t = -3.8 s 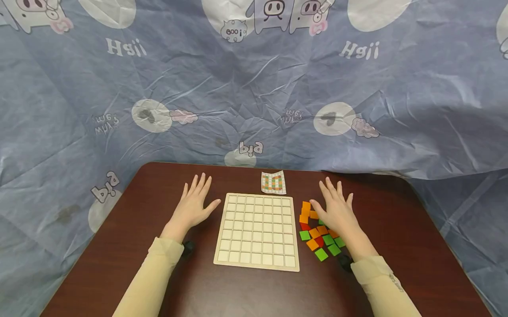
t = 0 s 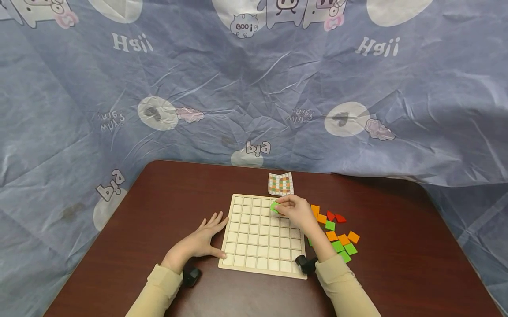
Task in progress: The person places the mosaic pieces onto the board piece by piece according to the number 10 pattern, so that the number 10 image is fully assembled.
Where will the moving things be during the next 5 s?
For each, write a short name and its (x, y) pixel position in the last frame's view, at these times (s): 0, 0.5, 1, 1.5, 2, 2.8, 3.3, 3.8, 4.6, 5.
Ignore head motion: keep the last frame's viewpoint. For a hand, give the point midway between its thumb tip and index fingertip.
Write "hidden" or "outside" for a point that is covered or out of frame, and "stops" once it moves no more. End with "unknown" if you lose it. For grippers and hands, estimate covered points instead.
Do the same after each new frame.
green square mosaic tile: (275, 207) (248, 208) (242, 208) (237, 208) stops
right hand: (280, 205) (255, 205) (247, 206) (242, 206) (243, 207) (249, 204) (295, 194) (319, 204) (321, 210) (321, 210)

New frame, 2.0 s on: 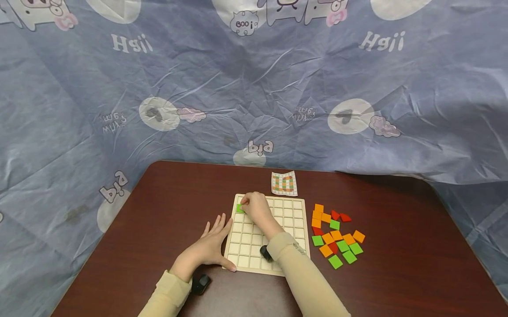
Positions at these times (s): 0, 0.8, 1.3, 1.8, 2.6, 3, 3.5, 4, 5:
orange square mosaic tile: (319, 208) (319, 208) hidden hidden (319, 208) (320, 208) (315, 204) (281, 203) (251, 209)
right hand: (246, 207) (252, 204) (298, 194) (323, 203) (325, 210) (325, 209) (319, 204) (288, 202) (255, 207)

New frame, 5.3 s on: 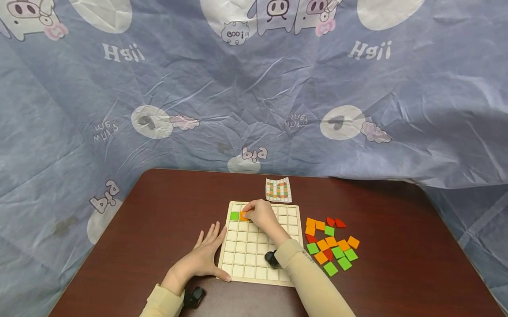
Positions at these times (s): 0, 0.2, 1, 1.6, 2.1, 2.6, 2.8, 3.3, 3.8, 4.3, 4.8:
orange square mosaic tile: (310, 222) (310, 222) (310, 222) (310, 222) (311, 222) (311, 222) (311, 222) (307, 217) (280, 214) (254, 219) (244, 223)
right hand: (248, 215) (249, 217) (266, 208) (312, 209) (313, 219) (314, 222) (313, 222) (309, 218) (284, 215) (260, 217) (249, 221)

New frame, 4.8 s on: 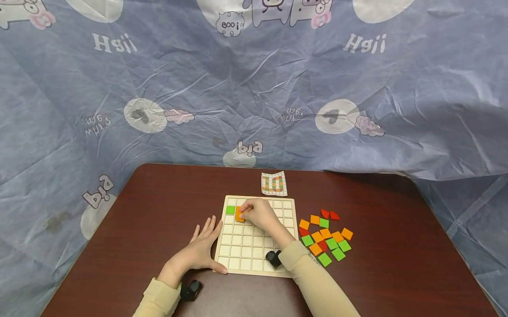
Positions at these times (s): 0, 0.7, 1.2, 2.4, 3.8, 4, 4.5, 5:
orange square mosaic tile: (315, 220) (315, 220) (315, 220) (315, 220) (315, 221) (313, 219) (290, 214) (259, 216)
right hand: (245, 215) (244, 218) (245, 220) (314, 211) (319, 222) (318, 220) (295, 215) (264, 216)

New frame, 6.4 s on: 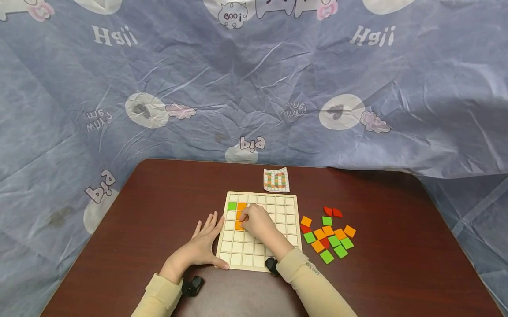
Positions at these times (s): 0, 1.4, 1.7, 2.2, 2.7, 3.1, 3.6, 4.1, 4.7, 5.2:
orange square mosaic tile: (306, 221) (306, 221) (306, 221) (307, 222) (308, 222) (309, 218) (279, 220) (248, 226) (239, 233) (238, 236)
right hand: (245, 225) (301, 206) (307, 213) (310, 221) (312, 224) (312, 219) (284, 219) (253, 226) (244, 232) (245, 235)

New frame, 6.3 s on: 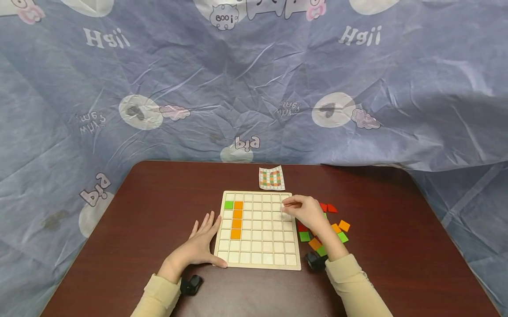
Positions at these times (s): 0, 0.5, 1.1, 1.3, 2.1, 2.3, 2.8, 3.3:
green square mosaic tile: (322, 217) (322, 217) (322, 216) (323, 217) (323, 217) (319, 214) (292, 215) (255, 227)
right hand: (288, 206) (321, 208) (326, 214) (326, 216) (327, 217) (324, 213) (296, 213) (259, 226)

